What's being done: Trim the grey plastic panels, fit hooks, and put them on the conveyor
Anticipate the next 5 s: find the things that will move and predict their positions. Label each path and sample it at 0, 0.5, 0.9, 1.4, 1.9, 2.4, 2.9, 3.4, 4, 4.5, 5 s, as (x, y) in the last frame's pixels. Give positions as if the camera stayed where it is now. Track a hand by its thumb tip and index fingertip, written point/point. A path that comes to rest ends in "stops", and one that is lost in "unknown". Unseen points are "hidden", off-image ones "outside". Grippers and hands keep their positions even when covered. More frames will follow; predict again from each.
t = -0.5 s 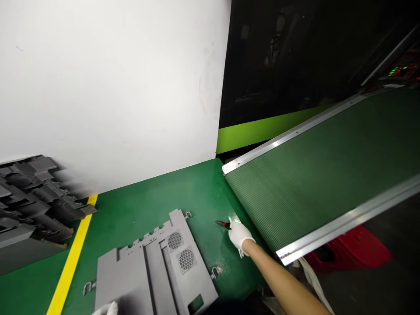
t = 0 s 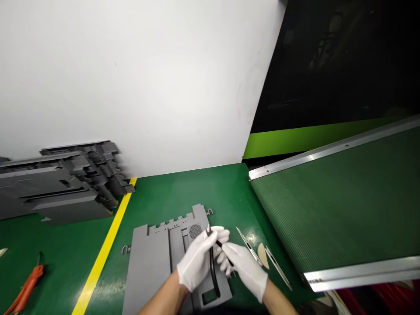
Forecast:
red and black cutting pliers: (215, 249) (246, 278) (248, 297) (242, 295) (241, 293) (239, 289) (237, 285) (249, 286) (263, 289) (216, 227) (214, 218)
grey plastic panel with vents: (171, 265) (171, 265) (181, 255) (182, 253) (183, 254) (183, 254) (181, 250) (192, 249) (198, 241) (187, 257) (188, 247)
grey plastic hook: (232, 269) (232, 269) (232, 269) (232, 269) (232, 269) (232, 269) (230, 271) (234, 248) (263, 252) hidden hidden
left hand: (216, 230)/(223, 231) (241, 252)/(238, 255) (226, 245)/(224, 238) (227, 244)/(224, 240) (227, 244)/(224, 241) (227, 245)/(225, 242) (247, 275)/(234, 271) (250, 253)/(243, 256) (277, 253)/(274, 253) (204, 205)/(204, 202) (204, 204)/(203, 203)
right hand: (225, 244)/(221, 256) (240, 289)/(235, 283) (252, 313)/outside (239, 296)/(244, 310) (238, 290)/(242, 308) (237, 284)/(241, 302) (237, 286)/(242, 302) unknown

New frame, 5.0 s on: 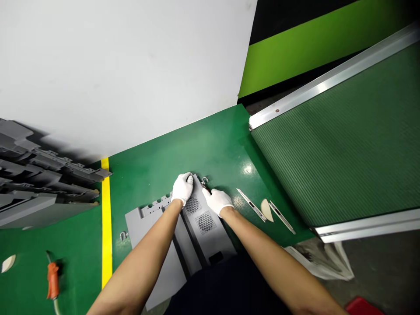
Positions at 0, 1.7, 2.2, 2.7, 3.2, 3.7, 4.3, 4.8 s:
red and black cutting pliers: (207, 188) (277, 246) (265, 237) (257, 244) (249, 236) (246, 230) (244, 233) (250, 240)
grey plastic panel with vents: (178, 238) (210, 238) (193, 241) (182, 243) (185, 242) (191, 245) (203, 250) (203, 250)
grey plastic hook: (123, 235) hidden hidden (243, 220) (242, 221) (242, 221) (250, 224) (250, 217)
left hand: (191, 176)/(191, 174) (238, 238)/(231, 227) unknown
right hand: (205, 189)/(211, 198) (278, 248)/(271, 264) (265, 239)/(264, 256) (258, 246)/(262, 262) (247, 238)/(252, 246) (245, 236)/(249, 239) (243, 237)/(247, 245) (247, 242)/(250, 250)

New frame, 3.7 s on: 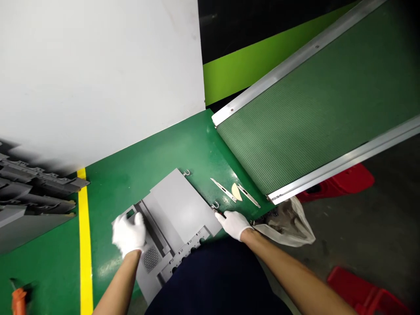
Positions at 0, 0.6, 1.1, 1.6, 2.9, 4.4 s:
red and black cutting pliers: (220, 213) (218, 215) (223, 220) (234, 221) (266, 202) (187, 185)
grey plastic panel with vents: (167, 227) (171, 217) (171, 217) (171, 217) (159, 224) (164, 228)
grey plastic hook: (215, 205) (222, 206) (215, 194) hidden hidden hidden
right hand: (218, 217)/(223, 220) (216, 217)/(223, 226) (220, 221)/(225, 230) (231, 219)/(230, 229) (266, 204)/(264, 217) (185, 185)/(191, 195)

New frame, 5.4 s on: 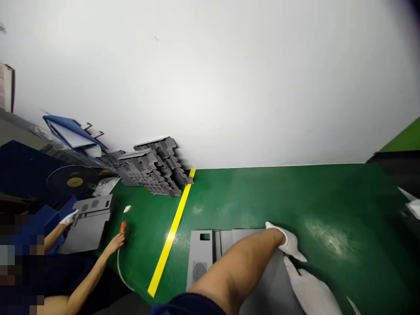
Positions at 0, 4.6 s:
grey plastic panel with vents: (236, 267) outside

